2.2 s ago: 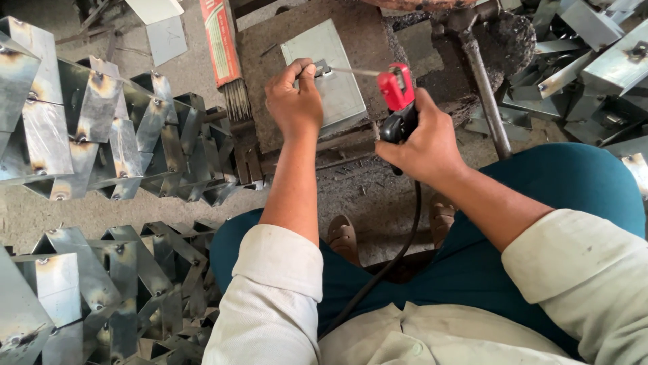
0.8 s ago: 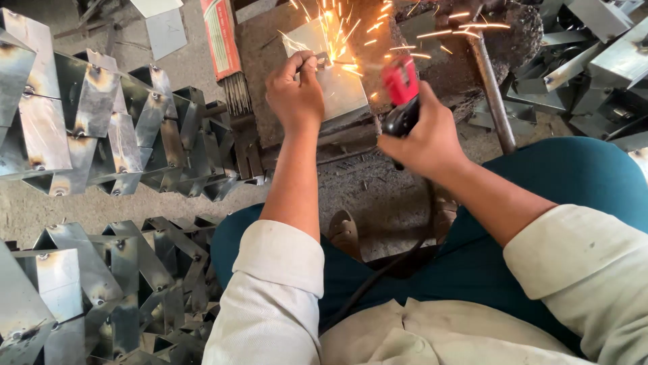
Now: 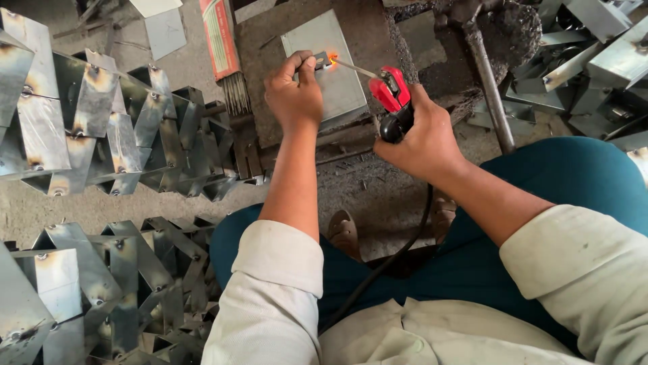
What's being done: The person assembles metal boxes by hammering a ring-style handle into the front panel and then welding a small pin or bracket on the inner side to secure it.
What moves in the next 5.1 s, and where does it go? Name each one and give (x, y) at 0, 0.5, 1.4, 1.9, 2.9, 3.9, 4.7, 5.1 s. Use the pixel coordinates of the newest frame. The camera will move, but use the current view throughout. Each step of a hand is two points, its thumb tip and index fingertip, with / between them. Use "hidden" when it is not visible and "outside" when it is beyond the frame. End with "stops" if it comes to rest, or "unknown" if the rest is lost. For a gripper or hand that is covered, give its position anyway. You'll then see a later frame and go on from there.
red and black welding electrode holder: (395, 105) (394, 104) (402, 100) (399, 103) (399, 100) (417, 88) (459, 74) (462, 78)
sheet metal box with ring handle: (325, 68) (325, 68) (325, 68) (325, 68) (325, 68) (320, 84) (291, 75) (308, 76)
left hand: (311, 60)/(309, 57) (305, 65)/(308, 55) (310, 60)/(309, 58) (311, 62)/(310, 58) (310, 63)/(307, 57) (333, 111)/(285, 105) (258, 127)/(298, 97) (270, 134)/(331, 104)
right hand: (380, 140)/(399, 100) (378, 140)/(395, 103) (383, 137)/(399, 99) (381, 138)/(398, 94) (381, 137)/(398, 92) (390, 125)/(409, 87) (417, 113)/(443, 68) (424, 112)/(452, 72)

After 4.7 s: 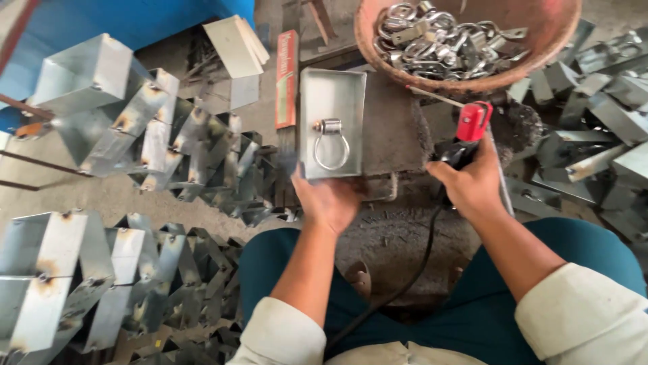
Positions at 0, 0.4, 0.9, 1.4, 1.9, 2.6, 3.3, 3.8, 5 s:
red and black welding electrode holder: (466, 140) (468, 144) (469, 145) (426, 163) (417, 163) (414, 158) (415, 158) (422, 143) (359, 192)
sheet metal box with ring handle: (333, 124) (346, 125) (341, 126) (357, 144) (352, 136) stops
left hand: (300, 160)/(335, 142) (309, 166)/(360, 150) (314, 163)/(319, 147) (333, 185)/(315, 123) (318, 177)/(294, 149) (321, 179)/(299, 154) (324, 180)/(303, 153) (397, 252)/(395, 227) (392, 271)/(401, 248)
right hand: (429, 166)/(453, 134) (436, 167)/(460, 139) (442, 153)/(461, 137) (403, 181)/(421, 153) (397, 181)/(412, 155) (395, 179)/(409, 150) (396, 180)/(412, 154) (396, 162)/(414, 144) (357, 210)/(359, 173)

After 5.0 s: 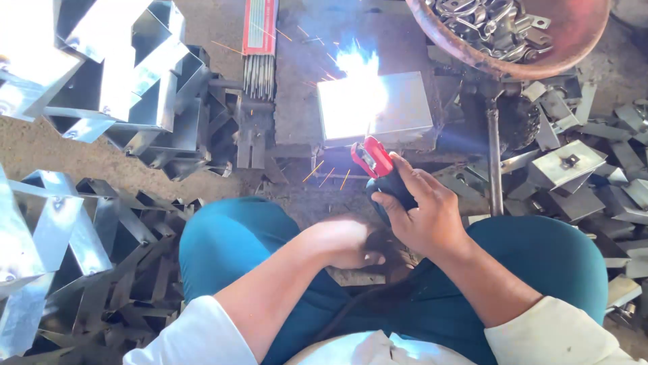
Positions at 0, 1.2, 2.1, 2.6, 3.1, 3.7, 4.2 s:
red and black welding electrode holder: (383, 174) (382, 174) (532, 130) (598, 265) (518, 274) (553, 269) hidden
sheet metal box with ring handle: (375, 107) (375, 107) (375, 107) (375, 107) (375, 107) outside hidden
left hand: (379, 263)/(388, 239) (377, 261)/(391, 242) (367, 284)/(350, 261) (374, 184)/(366, 143) (367, 105)/outside outside (355, 128)/(349, 88)
right hand: (375, 195)/(394, 152) (374, 193)/(393, 149) (528, 138)/(531, 120) (584, 271)/(580, 264) (531, 275)/(517, 277) (609, 268)/(590, 283) (608, 179)/(589, 192)

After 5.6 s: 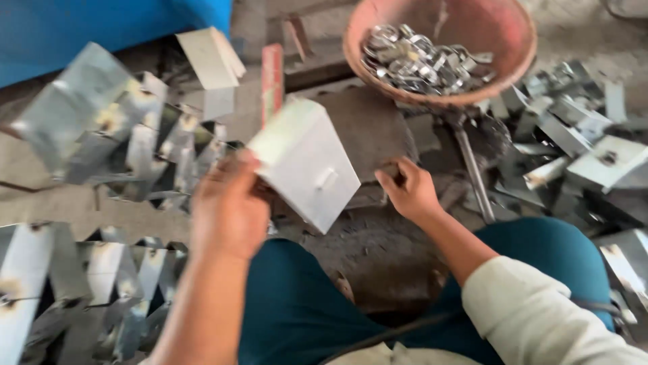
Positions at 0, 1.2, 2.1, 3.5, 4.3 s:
open sheet metal box: (304, 164) (392, 214) (368, 188) (352, 194) (333, 136)
steel ring handle with tab: hidden hidden (355, 162) (343, 173) (321, 110)
metal-handled hammer: (468, 157) (468, 157) (468, 157) (368, 186) (453, 150)
left hand: (250, 159)/(255, 150) (455, 78)/(438, 71) (346, 137)/(352, 139) (344, 158)/(343, 150) (320, 163)/(318, 164)
right hand: (380, 176)/(387, 167) (396, 181)/(400, 178) (445, 145)/(459, 142) (388, 216)/(392, 188) (468, 184)/(465, 160)

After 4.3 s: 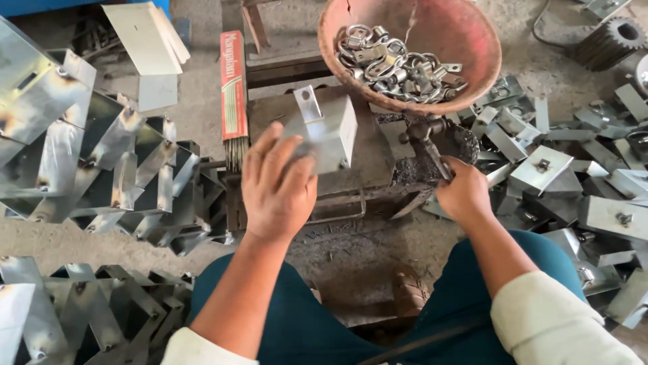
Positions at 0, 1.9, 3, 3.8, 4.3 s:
red and black welding electrode holder: hidden (605, 239) (440, 160) (406, 178) (401, 181)
steel ring handle with tab: (308, 104) (325, 136) (322, 135) stops
metal-handled hammer: (431, 149) (442, 140) stops
left hand: (305, 164)/(304, 165) (320, 134)/(319, 130) (317, 133)/(315, 129) stops
right hand: (445, 183)/(441, 158) (637, 192)/(615, 189) (422, 191)/(451, 148) (412, 208)/(418, 177) (407, 207)/(412, 179)

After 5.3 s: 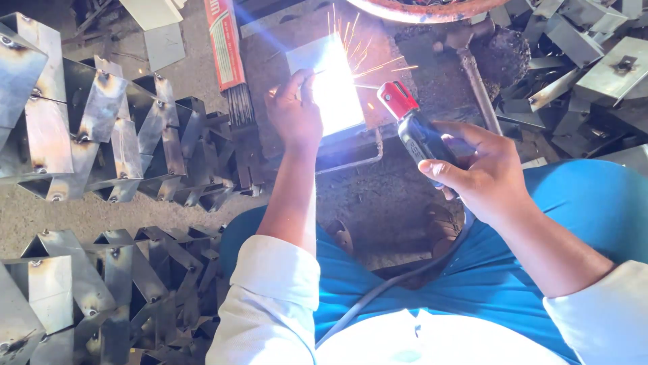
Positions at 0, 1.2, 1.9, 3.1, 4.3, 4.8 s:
red and black welding electrode holder: (416, 132) (425, 128) (421, 127) (419, 122) (452, 96) (441, 96)
open sheet metal box: (326, 87) (326, 87) (326, 87) (326, 87) (326, 87) (311, 83)
steel ring handle with tab: hidden (327, 81) hidden (324, 79) (315, 76) (290, 75)
left hand: (312, 80)/(309, 73) (317, 80)/(309, 80) (317, 80)/(308, 77) (314, 80)/(307, 79) (319, 107)/(274, 103) (335, 113)/(270, 113)
right hand: (423, 167)/(428, 128) (436, 156)/(438, 128) (437, 157)/(432, 129) (434, 154)/(433, 125) (463, 121)/(455, 95) (455, 126)/(455, 94)

